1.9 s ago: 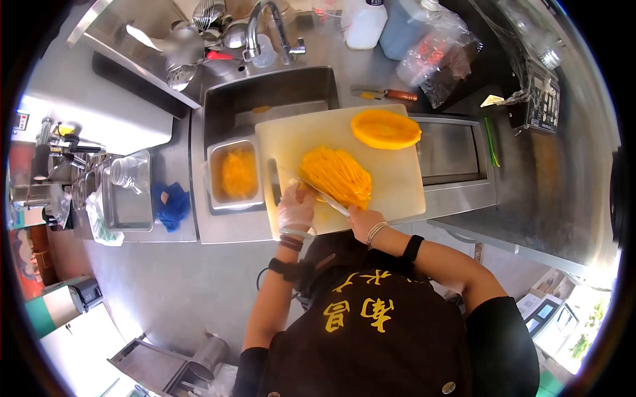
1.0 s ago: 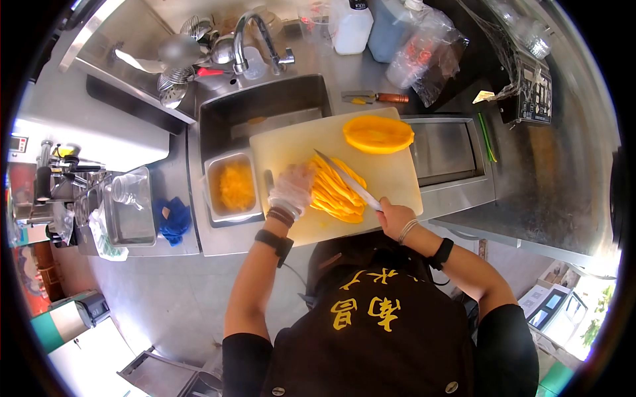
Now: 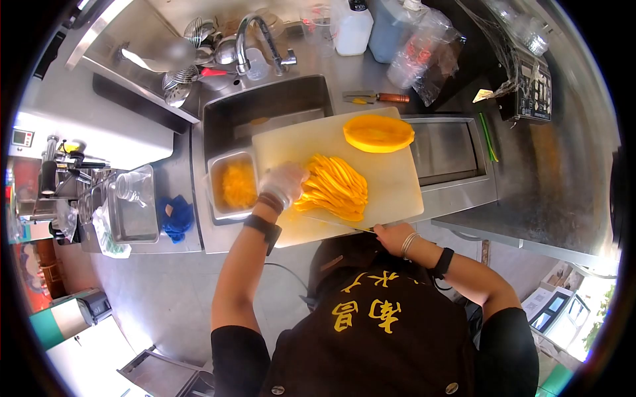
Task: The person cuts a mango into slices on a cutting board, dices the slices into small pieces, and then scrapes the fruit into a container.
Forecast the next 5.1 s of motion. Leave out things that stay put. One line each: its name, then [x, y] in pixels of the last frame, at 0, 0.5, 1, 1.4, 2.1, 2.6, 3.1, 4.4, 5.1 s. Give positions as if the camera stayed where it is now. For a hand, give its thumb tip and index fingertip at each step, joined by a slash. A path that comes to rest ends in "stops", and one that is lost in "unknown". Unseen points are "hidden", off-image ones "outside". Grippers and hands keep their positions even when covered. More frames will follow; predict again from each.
long kitchen knife: [346, 227] [341, 201] [354, 203] [356, 205] [346, 195] [324, 202] [322, 201] [321, 203] [338, 198]
left hand: [300, 177]/[301, 176] [284, 165]/[285, 164] [311, 195]/[313, 192] [300, 202]/[304, 193] [295, 187]/[296, 176] [291, 190]/[288, 178] [296, 187]/[295, 180] [300, 195]/[298, 187] [312, 193]/[311, 185]
right hand: [379, 237]/[382, 230] [377, 216]/[379, 210] [381, 215]/[382, 210] [379, 219]/[383, 212] [376, 215]/[379, 207] [349, 222]/[354, 216] [348, 227]/[351, 220] [343, 229]/[348, 224] [358, 219]/[363, 212]

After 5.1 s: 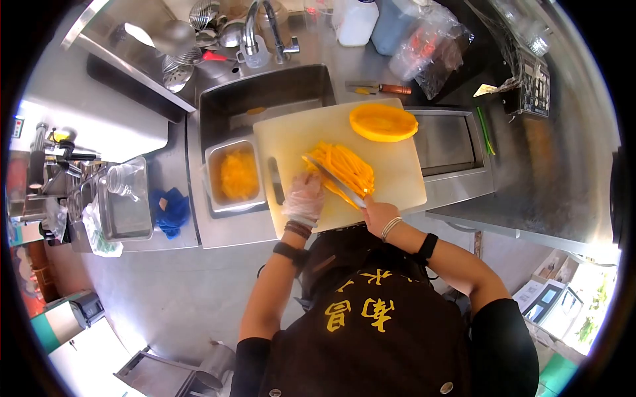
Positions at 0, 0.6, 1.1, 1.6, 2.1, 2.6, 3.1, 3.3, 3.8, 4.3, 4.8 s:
long kitchen knife: [343, 188] [369, 180] [385, 161] [385, 161] [411, 180] [363, 183] [405, 183] [428, 172] [399, 158] [385, 150] [392, 164]
left hand: [317, 182]/[316, 175] [361, 205]/[364, 198] [350, 176]/[302, 171] [368, 169]/[322, 167] [341, 195]/[315, 162] [339, 152]/[300, 138] [353, 163]/[320, 135] [337, 170]/[325, 135] [355, 149]/[339, 132] [331, 160]/[328, 140] [376, 179]/[382, 169]
right hand: [364, 209]/[368, 201] [393, 206]/[399, 200] [409, 184]/[413, 177] [411, 179]/[414, 171] [429, 176]/[428, 172] [373, 180]/[372, 179] [426, 176]/[428, 173] [440, 172]/[445, 170] [428, 174]/[432, 171] [420, 168]/[413, 157] [409, 167]/[400, 159]

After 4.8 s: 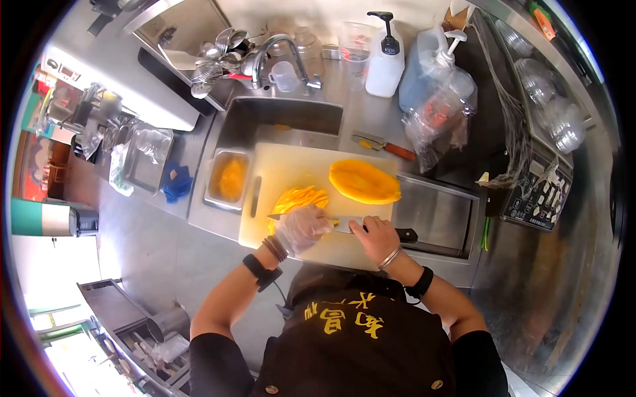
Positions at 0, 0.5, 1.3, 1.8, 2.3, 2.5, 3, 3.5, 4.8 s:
long kitchen knife: [344, 223] [353, 223] [348, 236] [361, 223] [329, 201] [327, 201] [329, 204] [321, 197] [326, 211]
left hand: [320, 230]/[327, 224] [292, 204]/[293, 200] [325, 244]/[323, 239] [298, 206]/[294, 202] [316, 212]/[302, 179] [317, 208]/[304, 179] [318, 208]/[306, 183] [318, 208]/[306, 181] [312, 217]/[292, 182]
right hand: [361, 233]/[354, 221] [378, 234]/[375, 225] [370, 244]/[360, 231] [380, 243]/[378, 233] [344, 226]/[349, 224] [344, 227]/[348, 224] [342, 225]/[347, 224] [336, 222]/[340, 221] [340, 230]/[346, 229]

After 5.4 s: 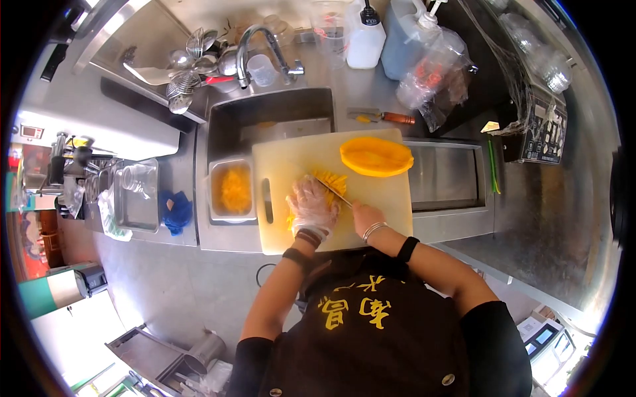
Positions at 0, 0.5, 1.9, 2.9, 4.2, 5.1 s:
long kitchen knife: [333, 191] [342, 199] [335, 201] [331, 203] stops
left hand: [335, 200]/[310, 174] [332, 206]/[305, 181] [336, 213]/[305, 182] [332, 216]/[305, 184] [329, 219]/[301, 190] [328, 219]/[301, 190]
right hand: [355, 210]/[357, 206] [364, 216]/[368, 213] [360, 220]/[362, 217] [356, 221]/[359, 217] [353, 221]/[357, 219] [352, 225]/[357, 223]

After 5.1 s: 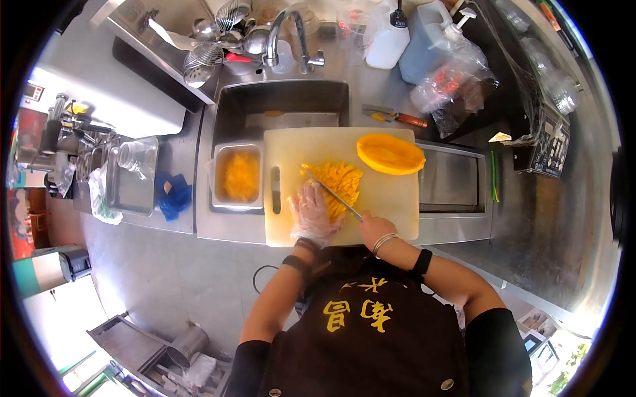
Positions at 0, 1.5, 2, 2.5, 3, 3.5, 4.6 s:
long kitchen knife: [341, 200] [338, 202] [328, 197] [337, 201] [328, 195] [331, 205] [336, 199]
left hand: [340, 212]/[315, 181] [333, 224]/[306, 190] [335, 220]/[312, 188] [331, 219]/[307, 187] [334, 218]/[312, 186] [329, 225]/[307, 191] [323, 227]/[304, 191]
right hand: [362, 220]/[368, 219] [360, 222]/[366, 220] [347, 215]/[352, 213] [358, 223]/[364, 221] [346, 214]/[352, 214] [353, 228]/[359, 226] [357, 223]/[363, 221]

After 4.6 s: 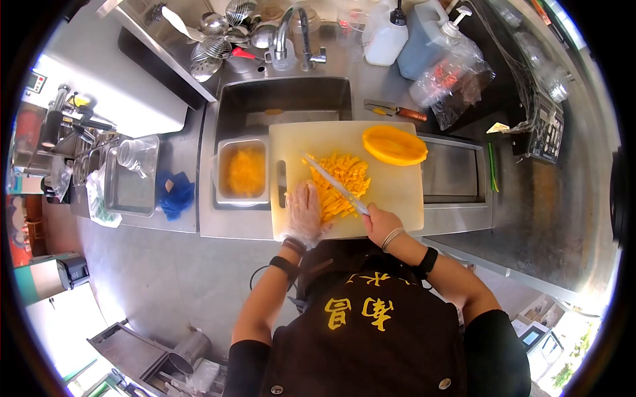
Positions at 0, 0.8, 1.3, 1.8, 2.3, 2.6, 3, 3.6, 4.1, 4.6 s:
long kitchen knife: [344, 191] [329, 199] [336, 199] [325, 195] [329, 204] [324, 199] [325, 209] [325, 207] [319, 204] [316, 208]
left hand: [331, 219]/[312, 183] [332, 216]/[314, 186] [327, 219]/[309, 188] [325, 222]/[312, 191] [321, 225]/[310, 197] [320, 227]/[311, 199] [325, 231]/[310, 203] [324, 224]/[309, 200] [313, 226]/[311, 214] [312, 225]/[311, 216]
right hand: [365, 214]/[371, 211] [353, 221]/[358, 220] [355, 219]/[361, 218] [346, 219]/[352, 217] [349, 228]/[356, 226] [343, 222]/[350, 220] [347, 231]/[354, 230] [346, 229]/[352, 227] [344, 226]/[347, 223] [338, 226]/[345, 225]

